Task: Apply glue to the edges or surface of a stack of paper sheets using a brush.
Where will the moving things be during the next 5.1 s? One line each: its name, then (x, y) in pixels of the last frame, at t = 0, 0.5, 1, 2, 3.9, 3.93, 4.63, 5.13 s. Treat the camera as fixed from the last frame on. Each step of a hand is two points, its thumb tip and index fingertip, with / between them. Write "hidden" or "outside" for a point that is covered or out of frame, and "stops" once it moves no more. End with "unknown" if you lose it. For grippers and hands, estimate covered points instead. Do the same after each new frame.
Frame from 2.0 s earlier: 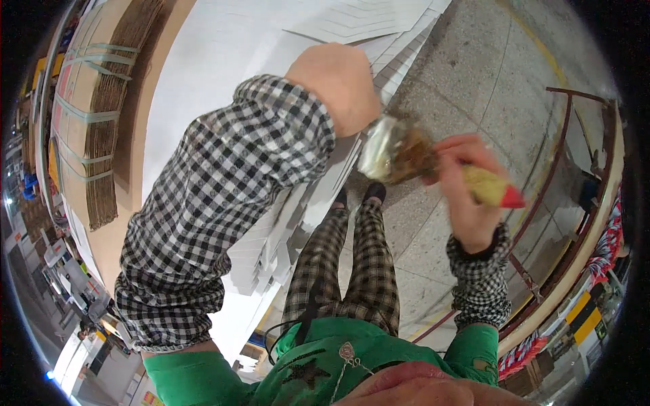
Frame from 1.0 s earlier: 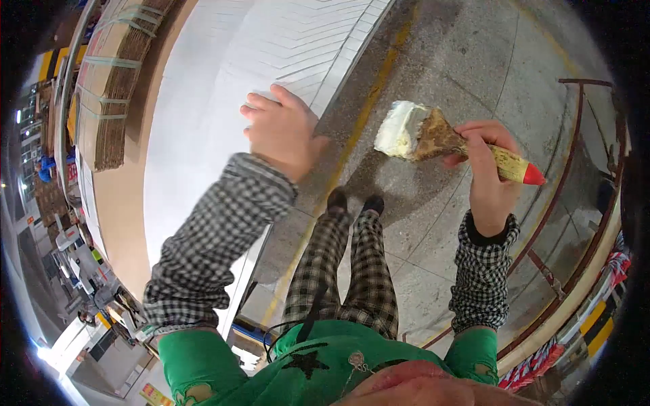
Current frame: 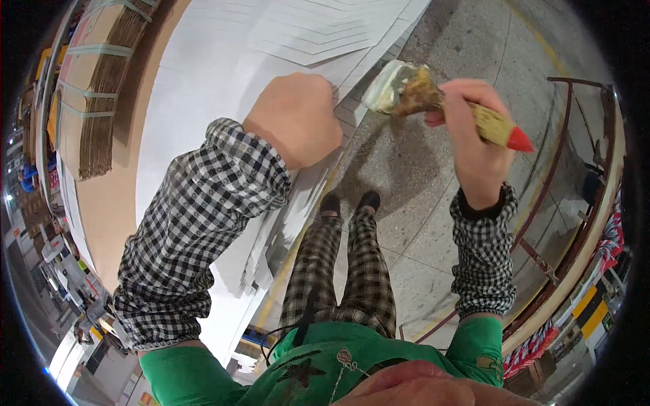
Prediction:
glue brush with red-tipped handle: (435, 99) (403, 163) (376, 212) (322, 316) (294, 325) (297, 328) (326, 306) (332, 277)
stack of white paper sheets: (242, 86) (220, 98) (205, 106) (178, 241) (161, 247) (156, 244) (181, 239) (182, 250)
left hand: (323, 118)/(305, 112) (319, 126)/(298, 121) (318, 131)/(300, 124) (230, 256)/(213, 237) (240, 263)/(230, 247) (243, 260)/(228, 242) (235, 248)/(219, 238) (247, 275)/(238, 263)
right hand: (447, 100)/(450, 96) (414, 161)/(421, 157) (386, 210)/(391, 204) (342, 322)/(338, 317) (304, 328)/(301, 328) (309, 333)/(307, 331) (342, 313)/(338, 306) (346, 289)/(347, 283)

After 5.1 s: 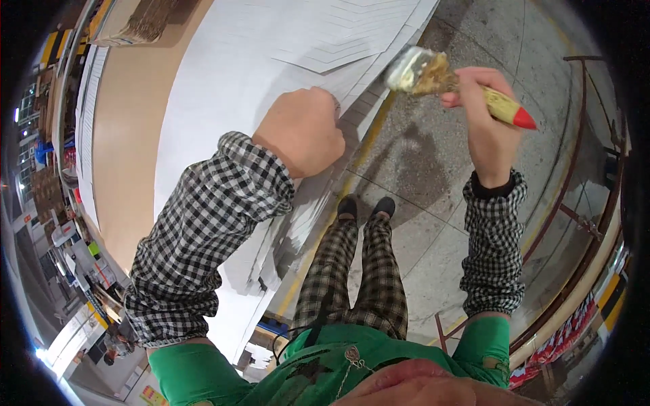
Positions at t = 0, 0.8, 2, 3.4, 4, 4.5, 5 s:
glue brush with red-tipped handle: (449, 81) (402, 143) (435, 160) (403, 143) (397, 166) (338, 249) (323, 218)
stack of white paper sheets: (244, 96) (225, 106) (224, 115) (223, 109) (224, 102) (195, 175) (191, 194)
left hand: (330, 130)/(316, 120) (324, 130)/(306, 129) (304, 138)/(273, 105) (319, 130)/(305, 124) (324, 129)/(312, 122) (258, 222)/(218, 196) (248, 217)/(240, 206)
right hand: (467, 88)/(465, 85) (409, 158)/(415, 150) (453, 158)/(449, 156) (403, 150)/(408, 142) (411, 170)/(416, 166) (356, 252)/(356, 249) (334, 221)/(332, 218)

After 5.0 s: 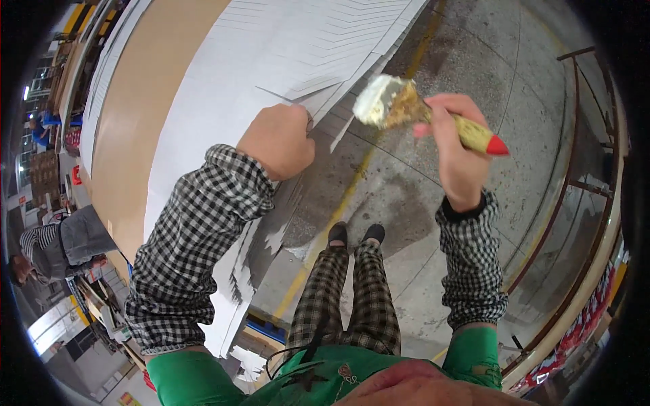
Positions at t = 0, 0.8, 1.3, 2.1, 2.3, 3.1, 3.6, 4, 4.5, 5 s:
glue brush with red-tipped handle: (420, 112) (403, 150) (382, 179) (419, 217) (385, 211) (361, 203) (336, 235) (333, 233) (387, 243) (553, 38)
stack of white paper sheets: (234, 107) (220, 114) (212, 114) (204, 173) (202, 172) (219, 168) (214, 164) (203, 165) (214, 117) outside
left hand: (303, 141)/(292, 131) (309, 138)/(296, 135) (309, 137)/(295, 132) (304, 190)/(259, 166) (274, 189)/(238, 152) (287, 195)/(277, 186) (291, 190)/(281, 185) (286, 192)/(276, 186) (338, 158)/(302, 150) (433, 32)/outside
right hand: (434, 113)/(430, 111) (404, 155)/(411, 147) (389, 182)/(395, 176) (441, 220)/(436, 214) (411, 208)/(402, 205) (371, 199)/(372, 196) (345, 239)/(347, 235) (340, 240)/(345, 234) (402, 251)/(403, 245) (566, 39)/(559, 38)

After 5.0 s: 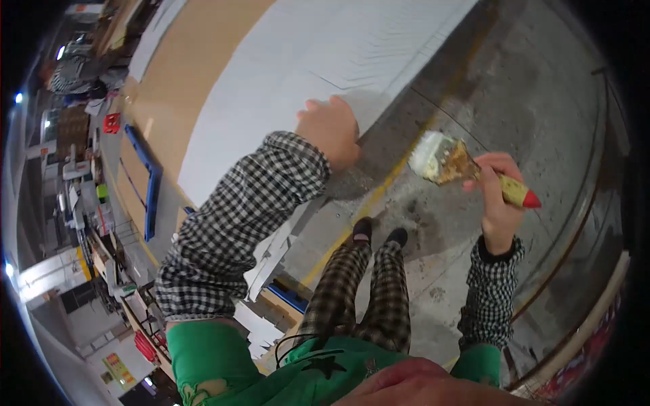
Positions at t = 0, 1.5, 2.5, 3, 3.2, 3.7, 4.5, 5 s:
glue brush with red-tipped handle: (467, 168) (407, 157) (418, 191) (420, 151) (420, 168) (402, 168) (381, 184) (371, 202)
stack of white paper sheets: (274, 101) (298, 117) (272, 135) (302, 126) (302, 132) (288, 136) (282, 140) (275, 143)
left hand: (359, 154)/(339, 110) (358, 147)/(345, 142) (322, 176)/(297, 137) (338, 158)/(332, 147) (345, 163)/(339, 154) (339, 163)/(329, 155) stops
right hand: (489, 168)/(480, 166) (414, 165)/(418, 162) (433, 192)/(429, 190) (427, 151)/(427, 148) (421, 168)/(424, 166) (407, 171)/(410, 170) (387, 188)/(389, 184) (376, 207)/(378, 204)

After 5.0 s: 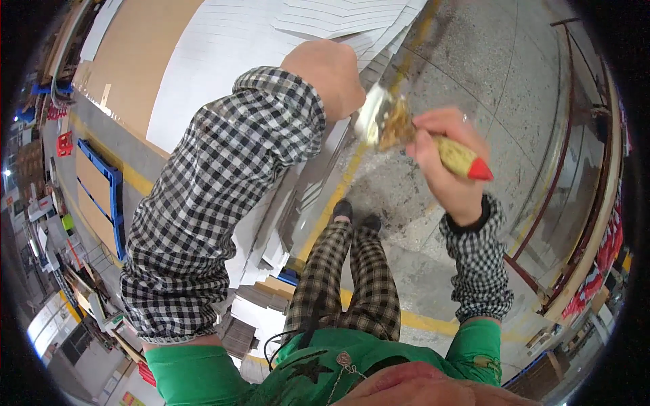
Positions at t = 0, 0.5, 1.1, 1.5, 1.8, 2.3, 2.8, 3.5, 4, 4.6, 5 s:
glue brush with red-tipped handle: (412, 130) (460, 151) (506, 112) (510, 153) (513, 154) (553, 99) (546, 100) (533, 107) stops
stack of white paper sheets: (239, 56) (246, 48) (279, 15) (325, 27) stops
left hand: (341, 85)/(325, 81) (353, 93)/(319, 50) (335, 87)/(311, 32) (356, 101)/(344, 60) (427, 122)/(432, 110) (486, 78)/(489, 71) (479, 85)/(479, 81) (324, 96)/(320, 99) (293, 96)/(301, 104) (412, 99)/(411, 90) (419, 98)/(419, 93)
right hand: (421, 137)/(424, 132) (484, 157)/(479, 152) (536, 120)/(528, 110) (550, 160)/(536, 148) (552, 161)/(536, 154) (577, 98)/(565, 91) (569, 98)/(558, 96) (554, 103)/(544, 100) (553, 104)/(544, 102) (549, 100)/(540, 99) (548, 104)/(539, 104)

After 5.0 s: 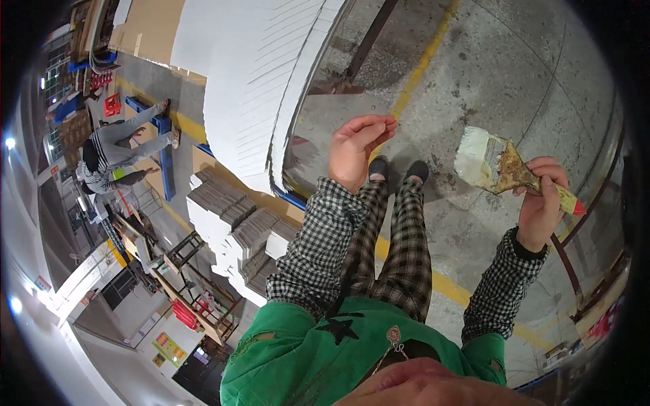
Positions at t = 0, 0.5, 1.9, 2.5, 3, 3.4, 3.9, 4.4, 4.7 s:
glue brush with red-tipped handle: (516, 172) (460, 124) (328, 77) (391, 75) (439, 43) (377, 37) (354, 35) (346, 57) (322, 101)
stack of white paper sheets: (252, 76) (252, 76) (252, 76) (252, 76) (245, 12) (235, 20) (219, 30) (216, 40) (211, 46)
left hand: (377, 124)/(384, 117) (352, 121)/(357, 116) (350, 173)/(357, 170) (308, 88)/(266, 40) (300, 66)/(275, 9) (277, 57)/(272, 12) (273, 58)/(270, 25) (273, 61)/(272, 35) (271, 64)/(267, 47)
right hand: (548, 177)/(536, 171) (441, 112)/(434, 103) (328, 81)/(332, 78) (385, 63)/(387, 67) (509, 36)/(473, 39) (405, 26)/(403, 33) (365, 38)/(373, 49) (346, 86)/(362, 89) (330, 108)/(345, 107)

